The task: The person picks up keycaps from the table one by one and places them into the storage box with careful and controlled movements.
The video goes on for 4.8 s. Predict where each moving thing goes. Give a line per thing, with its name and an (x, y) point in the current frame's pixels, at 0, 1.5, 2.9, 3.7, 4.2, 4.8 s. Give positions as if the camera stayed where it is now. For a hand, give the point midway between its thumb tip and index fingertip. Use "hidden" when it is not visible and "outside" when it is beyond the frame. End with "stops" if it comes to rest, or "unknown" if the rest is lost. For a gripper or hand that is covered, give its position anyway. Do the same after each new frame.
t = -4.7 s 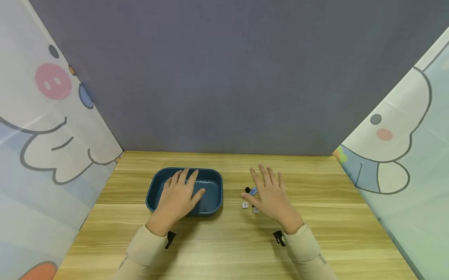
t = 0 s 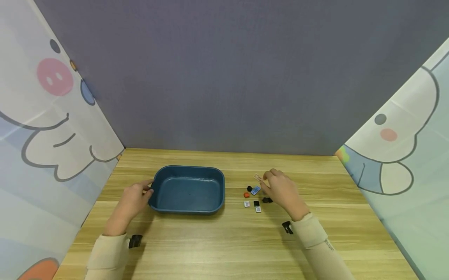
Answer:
long peach patterned keycap: (260, 179) (219, 178) (214, 189) stops
right hand: (263, 186) (224, 183) (241, 181) (258, 189) (260, 197) (259, 199)

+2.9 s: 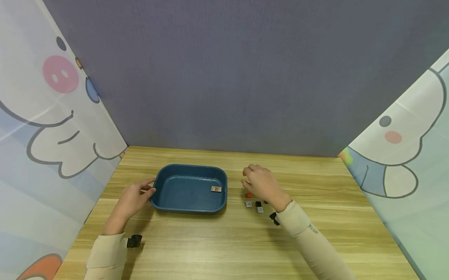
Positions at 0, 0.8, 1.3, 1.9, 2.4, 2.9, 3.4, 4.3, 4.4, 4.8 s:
long light blue keycap: (257, 192) (257, 192) (258, 190) (259, 191) (259, 190) (258, 187) (251, 183) (225, 183) (223, 184) (187, 199)
right hand: (243, 182) (261, 189) (262, 197) (261, 199) (262, 197) (261, 193) (253, 188) (228, 187) (224, 189) (221, 191)

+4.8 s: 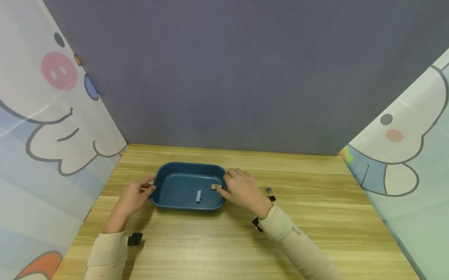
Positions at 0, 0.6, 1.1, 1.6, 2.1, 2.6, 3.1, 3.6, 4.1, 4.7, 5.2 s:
black keycap: (252, 186) (252, 186) (252, 186) (252, 186) (252, 186) (252, 186) (252, 187) (252, 187) (251, 187) (246, 183) (233, 183)
right hand: (221, 189) (230, 185) (242, 186) (250, 190) (254, 190) (252, 190) (252, 189) (252, 190) (252, 189) (246, 187) (232, 186)

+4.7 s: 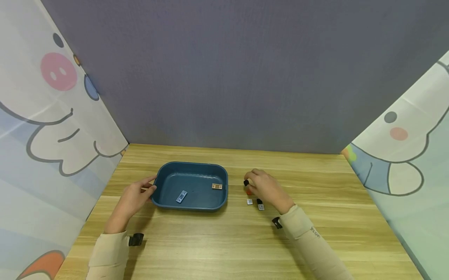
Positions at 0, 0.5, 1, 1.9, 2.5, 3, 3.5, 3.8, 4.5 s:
black keycap: (246, 183) (233, 183) (223, 184) (174, 186) stops
right hand: (246, 187) (232, 186) (220, 188) (237, 184) (248, 189) (251, 197) stops

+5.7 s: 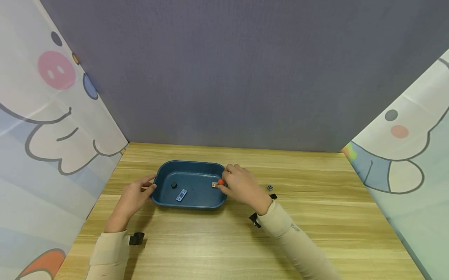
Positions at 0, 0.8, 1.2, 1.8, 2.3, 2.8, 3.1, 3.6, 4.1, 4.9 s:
red keycap: (221, 182) (210, 202) stops
gray-blue patterned keycap: (270, 187) (270, 187) (270, 187) (270, 187) (270, 187) (270, 187) (271, 187) (270, 188) (266, 183) (243, 179)
right hand: (221, 188) (218, 187) (231, 186) (262, 186) (275, 188) (274, 189) (273, 189) (274, 190) (268, 188) (244, 182)

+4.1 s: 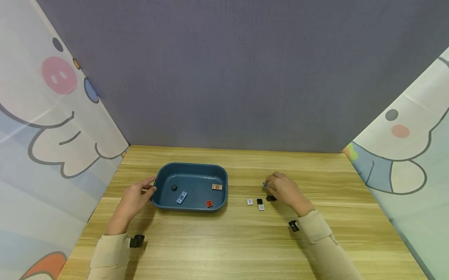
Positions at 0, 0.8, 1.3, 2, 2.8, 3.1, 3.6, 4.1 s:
gray-blue patterned keycap: (265, 184) (242, 180) (224, 182) (202, 190) stops
right hand: (268, 189) (244, 184) (226, 186) (224, 187) (240, 192) (245, 197) (251, 206) (251, 206)

